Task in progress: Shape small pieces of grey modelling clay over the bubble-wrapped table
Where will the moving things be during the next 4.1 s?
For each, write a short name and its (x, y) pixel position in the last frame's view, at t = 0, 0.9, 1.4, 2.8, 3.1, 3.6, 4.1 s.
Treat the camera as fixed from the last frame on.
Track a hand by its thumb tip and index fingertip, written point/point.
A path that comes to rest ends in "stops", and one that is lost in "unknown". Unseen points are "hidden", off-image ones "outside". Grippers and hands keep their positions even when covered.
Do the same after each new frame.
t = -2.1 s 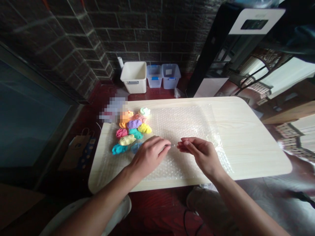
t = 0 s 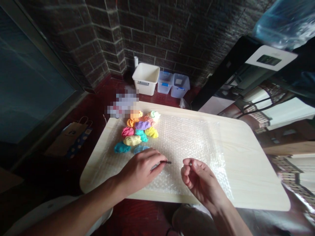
left hand: (164, 162)/(168, 163) (164, 163)/(167, 164) (165, 164)/(168, 165) (172, 164)/(170, 158) (170, 160)/(168, 155) stops
right hand: (192, 162)/(185, 163) (181, 168)/(186, 171) (177, 166)/(177, 170) (182, 165)/(177, 169) (189, 161)/(182, 165) (190, 167)/(186, 164) (190, 168)/(186, 174)

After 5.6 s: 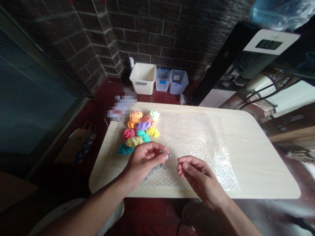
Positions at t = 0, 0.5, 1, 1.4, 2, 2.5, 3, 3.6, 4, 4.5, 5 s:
grey beaded strand: (162, 159) (164, 159) (165, 159) (165, 160) (164, 160) (166, 158) (167, 157) (167, 158) (170, 162) (170, 165) (170, 166)
left hand: (169, 155)/(166, 151) (170, 158)/(169, 154) (170, 159)/(169, 154) (171, 159)/(169, 154) (171, 158)/(168, 153) (172, 160)/(169, 156) (172, 160)/(169, 155) (173, 161)/(170, 157) (176, 167)/(172, 162) (177, 169)/(173, 164) (178, 169)/(174, 165)
right hand: (183, 165)/(179, 162) (183, 164)/(178, 163) (184, 167)/(185, 168) (185, 163)/(180, 160) (189, 164)/(187, 169) (184, 166)/(181, 162) (193, 166)/(189, 167) (193, 168)/(193, 170) (178, 170)/(180, 166) (177, 173)/(180, 169) (176, 174)/(179, 170)

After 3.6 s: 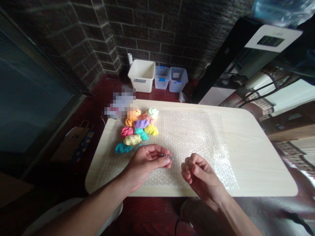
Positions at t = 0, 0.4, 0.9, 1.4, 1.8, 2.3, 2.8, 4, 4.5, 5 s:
grey beaded strand: (166, 157) (169, 161) (169, 164) (169, 164) (168, 163) (168, 163) (168, 163) (172, 165) (173, 166) (176, 164)
left hand: (172, 160)/(169, 155) (175, 166)/(171, 161) (176, 168)/(172, 162) (177, 168)/(173, 164) (176, 167)/(172, 161) (177, 166)/(171, 159) (177, 167)/(171, 159) (178, 165)/(173, 164) (173, 159)/(173, 162) (175, 164)/(173, 162)
right hand: (192, 167)/(193, 169) (178, 169)/(179, 165) (176, 172)/(179, 168) (175, 173)/(178, 169) (174, 175)/(175, 171) (175, 173)/(175, 172) (175, 173)/(175, 172) (176, 174)/(176, 169) (178, 172)/(177, 171) (181, 169)/(180, 168)

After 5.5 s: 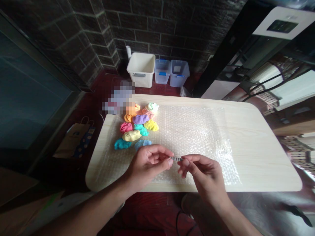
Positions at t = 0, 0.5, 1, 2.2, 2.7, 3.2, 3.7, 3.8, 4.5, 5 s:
grey beaded strand: (176, 159) (177, 159) (178, 159) (177, 161) (172, 164) (158, 154) stops
left hand: (175, 161)/(173, 157) (176, 163)/(174, 157) (175, 163)/(174, 158) (175, 165)/(174, 159) (177, 167)/(173, 162) (165, 150)/(159, 148) (164, 152)/(162, 151) stops
right hand: (184, 162)/(182, 162) (185, 162)/(184, 162) (182, 168)/(184, 153) (179, 168)/(182, 161) (177, 170)/(178, 164) (168, 167)/(165, 164) (167, 166)/(164, 169) (168, 166)/(165, 170) (170, 165)/(169, 171) (167, 167)/(164, 169)

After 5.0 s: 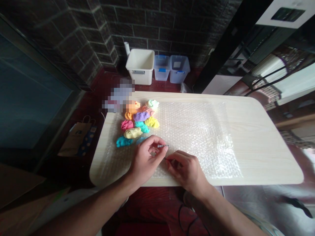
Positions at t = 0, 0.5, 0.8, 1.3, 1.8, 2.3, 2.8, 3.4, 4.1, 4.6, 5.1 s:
grey beaded strand: (160, 149) (159, 152) (157, 153) (161, 154) (164, 154) (164, 155) (164, 155) (162, 152) (164, 152) (164, 155) (163, 155)
left hand: (166, 147)/(165, 147) (165, 145)/(167, 143) (164, 144)/(165, 143) (164, 153)/(164, 154) (166, 155)/(168, 155) (165, 156)/(168, 154) (165, 156)/(168, 153) (163, 154)/(166, 150) (168, 154)/(168, 152) (168, 157)/(171, 155) (167, 156)/(172, 156)
right hand: (169, 163)/(166, 165) (170, 161)/(166, 161) (170, 160)/(168, 163) (170, 160)/(168, 162) (169, 159)/(167, 159) (168, 160)/(167, 161) (168, 161)/(167, 161) (172, 154)/(173, 158) (174, 156)/(171, 155) (173, 158)/(170, 157) (174, 156)/(170, 160)

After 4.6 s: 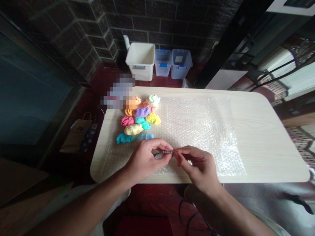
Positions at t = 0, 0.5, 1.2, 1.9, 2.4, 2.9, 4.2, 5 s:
grey beaded strand: (166, 152) (164, 152) (165, 152) (170, 151) (172, 151) (156, 156) (177, 159) (175, 160)
left hand: (170, 154)/(173, 152) (169, 154)/(173, 153) (170, 152)/(174, 151) (172, 152)/(174, 149) (173, 152)/(174, 150) (165, 136)/(165, 137) (181, 157)/(180, 169) (180, 161)/(178, 168)
right hand: (175, 156)/(172, 154) (176, 153)/(172, 157) (176, 154)/(172, 154) (177, 152)/(174, 152) (172, 158)/(171, 155) (170, 158)/(168, 160) (182, 160)/(181, 158) (179, 162)/(179, 165)

